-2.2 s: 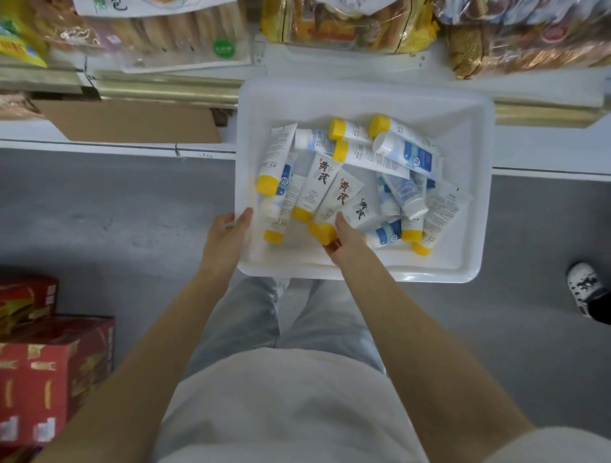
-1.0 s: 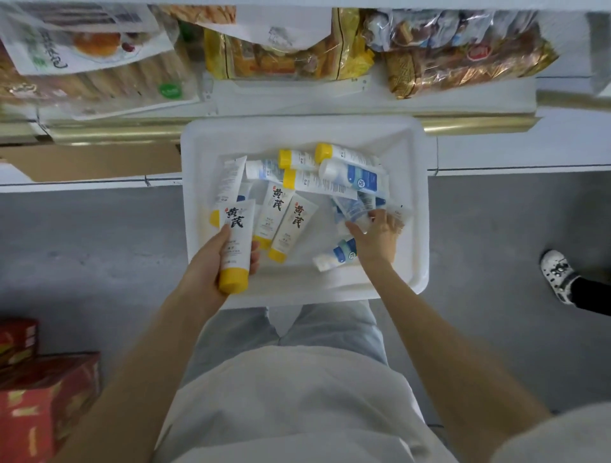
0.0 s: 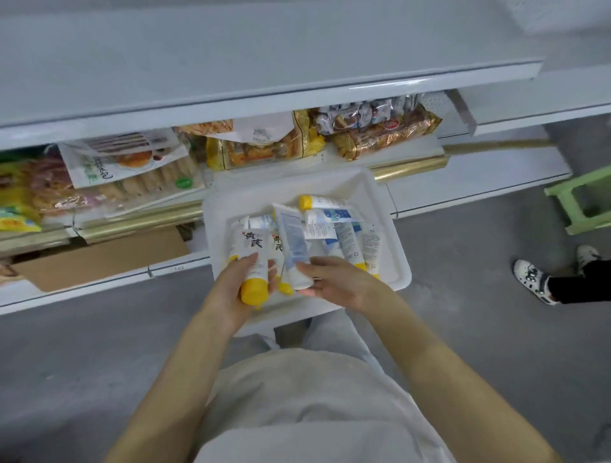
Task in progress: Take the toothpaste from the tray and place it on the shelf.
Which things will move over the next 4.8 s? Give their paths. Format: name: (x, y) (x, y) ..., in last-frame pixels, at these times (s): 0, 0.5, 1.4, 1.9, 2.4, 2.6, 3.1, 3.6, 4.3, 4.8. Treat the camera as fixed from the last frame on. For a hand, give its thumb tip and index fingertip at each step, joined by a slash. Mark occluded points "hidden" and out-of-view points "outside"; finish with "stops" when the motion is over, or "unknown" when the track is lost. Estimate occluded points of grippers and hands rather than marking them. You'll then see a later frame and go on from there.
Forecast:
white tube with yellow cap: (255, 265) outside hidden hidden hidden hidden hidden hidden hidden hidden
blue and white tube with white cap: (293, 245) outside hidden hidden hidden hidden hidden hidden hidden hidden
left hand: (261, 255)/(264, 252) outside unknown
right hand: (294, 266)/(287, 266) (376, 9)/outside unknown

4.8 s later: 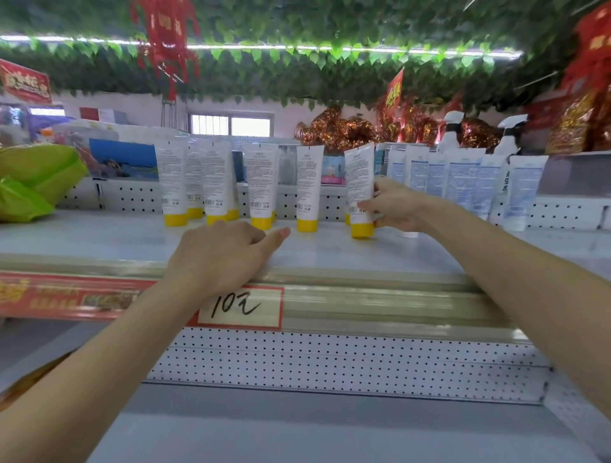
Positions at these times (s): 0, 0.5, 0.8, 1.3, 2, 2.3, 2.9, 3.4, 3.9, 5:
left hand: (288, 223)/(266, 248) (286, 223)/(270, 249) (287, 223)/(268, 249) (285, 221)/(266, 251) (221, 329)/(232, 289) outside outside outside outside outside
right hand: (359, 207)/(354, 191) (357, 206)/(355, 186) (358, 207)/(357, 188) (358, 221)/(368, 210) (280, 345)/(323, 287) outside/(294, 445) outside outside outside outside

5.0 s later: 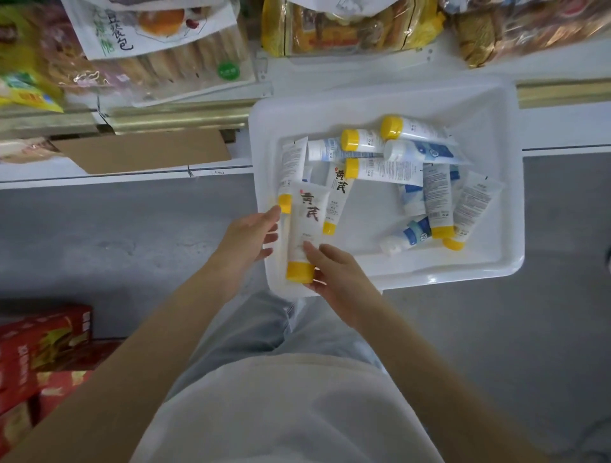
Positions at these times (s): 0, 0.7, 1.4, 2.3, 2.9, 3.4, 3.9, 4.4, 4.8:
white tube with yellow cap: (306, 232) (202, 252) (220, 248) hidden hidden hidden hidden hidden hidden
white tube with yellow cap: (291, 174) (291, 174) (286, 195) hidden hidden hidden hidden hidden hidden
left hand: (278, 205)/(283, 216) (190, 229)/(215, 237) (205, 240)/(232, 241) unknown
right hand: (303, 244)/(295, 247) (301, 186)/(306, 197) (280, 199)/(278, 208) unknown

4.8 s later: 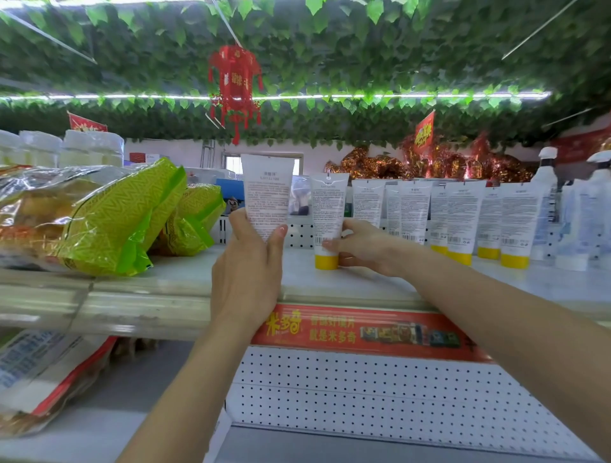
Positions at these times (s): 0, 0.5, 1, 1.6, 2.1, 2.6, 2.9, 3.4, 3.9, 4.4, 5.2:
white tube with yellow cap: (267, 212) (270, 216) (275, 217) (388, 225) (380, 221) (380, 222) (377, 222) (376, 227) stops
left hand: (280, 222)/(258, 215) (282, 221)/(262, 214) (284, 223)/(266, 218) (316, 247)/(300, 270) (327, 259)/(303, 275) (334, 253)/(305, 277) (326, 258)/(302, 277) (331, 253)/(289, 280) (433, 332)/(396, 306) outside unknown
right hand: (321, 244)/(322, 234) (346, 178)/(345, 178) (267, 192)/(263, 186) (382, 194)/(380, 184) (376, 196)/(376, 186) (375, 213)/(371, 200) (372, 214)/(367, 201) (387, 212)/(394, 226) (513, 358)/(473, 290) outside unknown

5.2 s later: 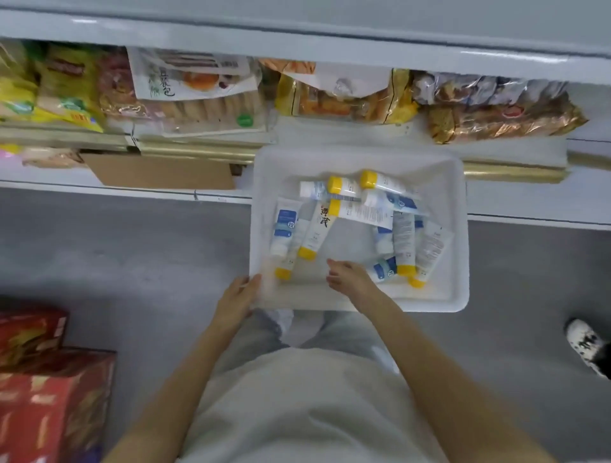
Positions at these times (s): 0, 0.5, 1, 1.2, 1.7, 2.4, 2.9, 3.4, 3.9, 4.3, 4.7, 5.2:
white tube with yellow cap: (318, 229) (315, 228) (299, 244) (265, 253) (194, 276) (195, 272) (224, 235) outside hidden hidden hidden hidden
blue and white tube with white cap: (284, 226) (284, 226) (284, 226) (284, 226) (284, 226) (279, 223) (284, 225) outside hidden hidden hidden hidden
left hand: (259, 273)/(259, 281) (253, 257)/(258, 264) (251, 244)/(262, 248) (257, 236)/(270, 241) (191, 257)/(211, 266) (179, 259)/(210, 259) (214, 225)/(242, 224) unknown
right hand: (326, 263)/(327, 272) (305, 232)/(305, 240) (294, 246)/(289, 252) (266, 264)/(263, 268) (289, 251)/(294, 257) (273, 226)/(279, 231) (288, 227)/(282, 224) outside unknown

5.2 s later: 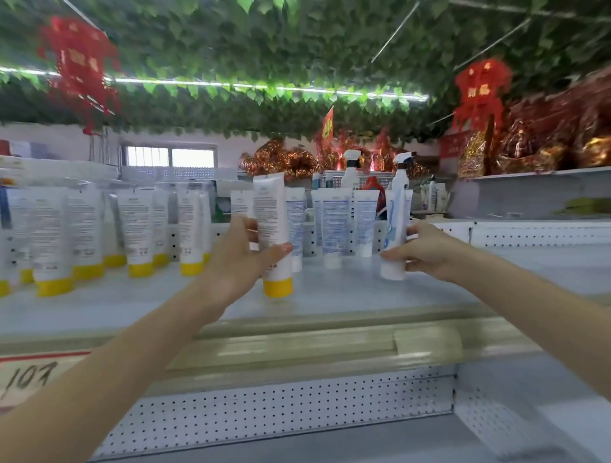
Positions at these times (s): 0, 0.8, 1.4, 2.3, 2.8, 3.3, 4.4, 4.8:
white tube with yellow cap: (273, 235) (267, 244) (267, 244) (271, 247) (265, 243) (134, 234) (117, 239) (106, 240)
blue and white tube with white cap: (396, 225) (371, 228) (372, 227) (367, 228) stops
left hand: (290, 241)/(267, 223) (279, 247)/(265, 230) (280, 247)/(264, 231) (274, 248)/(255, 239) (3, 282)/(48, 275) outside/(18, 306) outside outside/(7, 317)
right hand: (381, 259)/(387, 241) (378, 261)/(372, 249) (377, 257)/(376, 256) (328, 232)/(322, 232) (251, 253)/(248, 240) (116, 239)/(119, 228) (107, 246)/(111, 230) (91, 255)/(117, 252)

